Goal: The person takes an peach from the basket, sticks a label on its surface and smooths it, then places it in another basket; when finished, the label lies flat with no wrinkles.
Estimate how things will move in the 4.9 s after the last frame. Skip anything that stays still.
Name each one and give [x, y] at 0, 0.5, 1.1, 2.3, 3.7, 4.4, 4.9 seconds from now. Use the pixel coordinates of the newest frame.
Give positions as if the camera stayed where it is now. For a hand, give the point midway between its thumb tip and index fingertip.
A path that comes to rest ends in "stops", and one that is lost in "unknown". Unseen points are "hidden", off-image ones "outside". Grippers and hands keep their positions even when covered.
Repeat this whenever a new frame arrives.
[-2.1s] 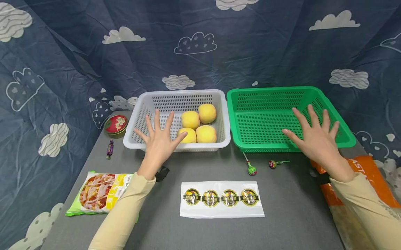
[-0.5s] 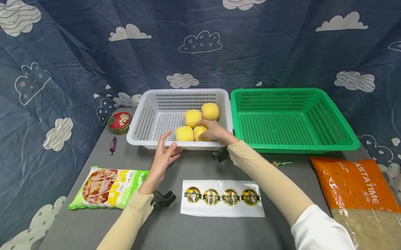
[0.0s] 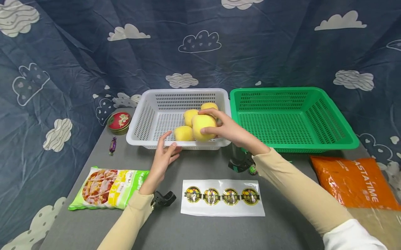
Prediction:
yellow peach: [204, 128] [222, 167] [226, 166] stops
round black and gold sticker: [250, 197] [250, 197] [250, 197] [250, 197] [226, 164] [229, 164] [225, 165]
left hand: [179, 137] [180, 137] [179, 137] [236, 213] [229, 165] [228, 162] [229, 166]
right hand: [205, 122] [224, 161] [229, 162] [254, 194] [234, 164] [232, 164] [235, 161]

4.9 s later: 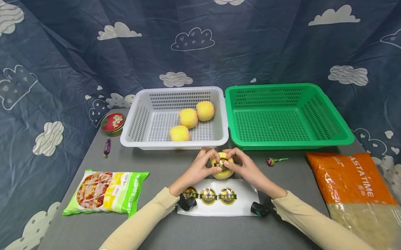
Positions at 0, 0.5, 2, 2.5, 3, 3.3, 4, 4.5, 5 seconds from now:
yellow peach: [222, 166] [222, 166] [222, 167] [222, 166] [222, 166] [222, 167] [227, 168] [256, 137] [258, 128]
round black and gold sticker: [221, 165] [221, 165] [223, 165] [223, 165] [223, 166] [223, 166] [228, 167] [256, 136] [261, 126]
left hand: [226, 165] [229, 162] [225, 159] [224, 158] [225, 159] [225, 162] [237, 167] [263, 137] [269, 127]
right hand: [231, 160] [233, 160] [233, 159] [231, 163] [236, 160] [236, 160] [300, 145] [313, 142] [314, 143]

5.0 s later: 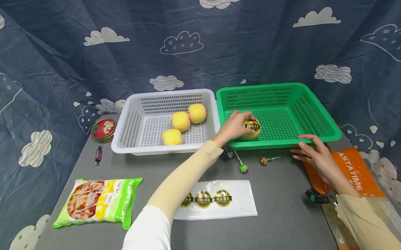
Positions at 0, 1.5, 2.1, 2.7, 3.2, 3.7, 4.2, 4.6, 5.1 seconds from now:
yellow peach: [172, 138] [172, 138] [172, 138] [173, 136] [191, 126] [211, 159] [211, 168] stops
round black and gold sticker: [252, 126] [249, 134] stops
left hand: [261, 126] [176, 144] [165, 139] [166, 140] [167, 141] [167, 141] [167, 141] [166, 140] [213, 207]
right hand: [303, 140] [234, 115] [182, 128] [176, 133] [196, 120] [216, 153] [216, 163] [217, 163] [229, 182]

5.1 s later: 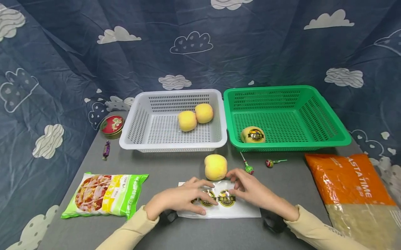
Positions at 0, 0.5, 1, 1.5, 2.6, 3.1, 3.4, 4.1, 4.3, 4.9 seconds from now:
round black and gold sticker: [226, 199] [226, 199] [224, 178] [216, 167] stops
left hand: [217, 207] [219, 217] [219, 205] [219, 167] [218, 165] [220, 163] stops
right hand: [233, 183] [235, 196] [232, 171] [225, 161] [225, 164] [225, 158] [226, 158] [227, 160] [222, 160] [223, 163]

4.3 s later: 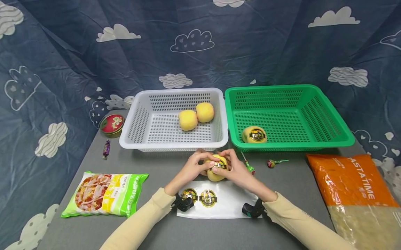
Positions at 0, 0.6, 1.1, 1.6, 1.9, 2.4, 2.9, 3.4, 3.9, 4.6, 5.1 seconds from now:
yellow peach: [216, 168] [216, 168] [215, 168] [216, 168] [216, 168] [216, 168] [216, 168] [217, 169] [248, 162] [283, 130] [278, 135]
round black and gold sticker: [220, 165] [218, 167] [218, 167] [218, 166] [217, 167] [216, 167] [217, 167] [217, 167] [248, 161] [285, 127] [281, 134]
left hand: [222, 161] [220, 162] [223, 165] [223, 163] [220, 164] [219, 163] [219, 163] [226, 167] [256, 161] [295, 127] [289, 131]
right hand: [223, 161] [224, 163] [228, 161] [228, 157] [227, 157] [228, 160] [227, 162] [245, 157] [311, 144] [315, 143] [315, 144]

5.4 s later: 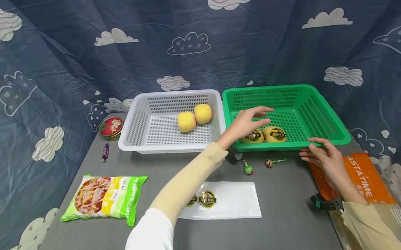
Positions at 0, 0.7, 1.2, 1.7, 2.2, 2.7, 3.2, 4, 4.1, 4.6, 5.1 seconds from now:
yellow peach: [203, 114] [203, 114] [203, 114] [200, 116] [196, 122] [196, 107] [214, 149] [217, 167] stops
left hand: [276, 116] [188, 141] [174, 139] [175, 139] [175, 140] [175, 140] [176, 140] [175, 140] [175, 139] [203, 185] [207, 198]
right hand: [312, 143] [254, 103] [206, 94] [199, 110] [197, 118] [199, 103] [218, 145] [220, 164] [221, 164] [223, 177] [215, 209]

